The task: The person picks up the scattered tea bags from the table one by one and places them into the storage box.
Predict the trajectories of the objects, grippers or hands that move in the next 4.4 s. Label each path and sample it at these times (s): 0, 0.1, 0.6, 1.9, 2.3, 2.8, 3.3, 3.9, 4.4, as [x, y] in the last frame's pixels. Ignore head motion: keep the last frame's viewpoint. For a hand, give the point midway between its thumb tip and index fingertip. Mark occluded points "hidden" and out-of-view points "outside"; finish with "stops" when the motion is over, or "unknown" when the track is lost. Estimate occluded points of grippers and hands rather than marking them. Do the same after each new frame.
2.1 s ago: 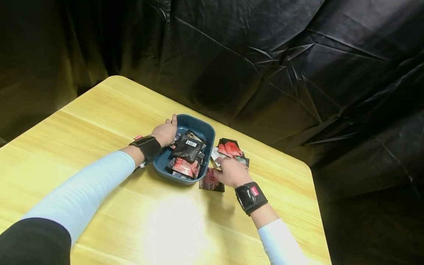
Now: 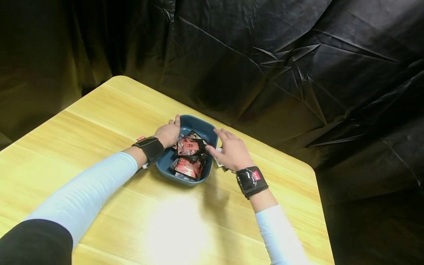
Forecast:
bright red and black tea bag: [235, 149] [235, 149] [235, 149] [223, 127] [210, 126] [196, 139] stops
bright red and black tea bag: [226, 149] [226, 149] [226, 149] hidden hidden hidden [229, 149] [229, 136] [214, 130]
right hand: [207, 138] [219, 138] [243, 152] [223, 133] [211, 128] [215, 127] [225, 153] [229, 140] [213, 132]

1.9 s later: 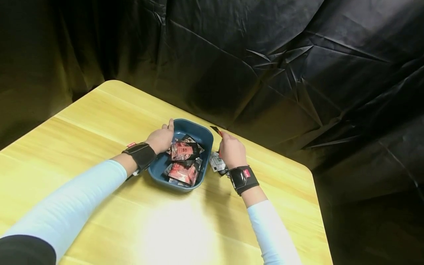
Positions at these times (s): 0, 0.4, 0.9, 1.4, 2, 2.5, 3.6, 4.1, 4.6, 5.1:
bright red and black tea bag: [217, 131] [204, 129] [190, 143] [190, 143] [190, 143] [190, 143] hidden hidden hidden hidden
bright red and black tea bag: hidden hidden hidden [224, 152] [223, 140] [206, 134] [174, 146] stops
white tea bag: [217, 162] [217, 162] [217, 162] [217, 162] [217, 162] [217, 162] [215, 161] [222, 155] [207, 134] [199, 133]
right hand: [217, 136] [204, 132] [209, 131] [220, 157] [224, 143] [208, 136] [209, 161] [217, 158] [207, 138] [199, 136]

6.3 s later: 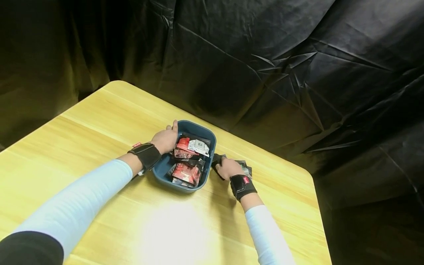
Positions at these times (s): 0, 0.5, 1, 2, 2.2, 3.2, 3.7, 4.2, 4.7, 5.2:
plain black tea bag: [217, 160] [226, 143] [215, 134] [189, 140] stops
green and silver tea bag: hidden [221, 168] [221, 168] [221, 168] [222, 166] [213, 135] [199, 147] stops
green and silver tea bag: [245, 168] [245, 168] [245, 168] [245, 168] [245, 168] hidden hidden [235, 168] [238, 161] [224, 143]
right hand: [214, 163] [225, 149] [214, 138] [217, 169] [220, 173] [214, 142] [201, 144] [231, 164] [235, 169] [223, 149]

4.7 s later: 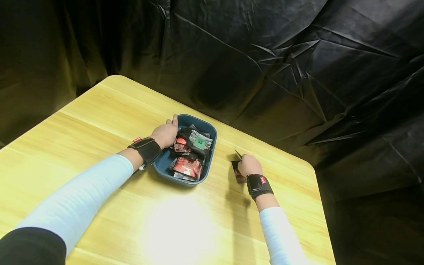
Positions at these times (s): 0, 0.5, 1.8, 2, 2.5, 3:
green and silver tea bag: [239, 155] [224, 137] [199, 138] stops
dark red patterned tea bag: [238, 172] hidden hidden [239, 171] [241, 162] hidden
right hand: [236, 163] [224, 143] [215, 140] [231, 164] [239, 172] unknown

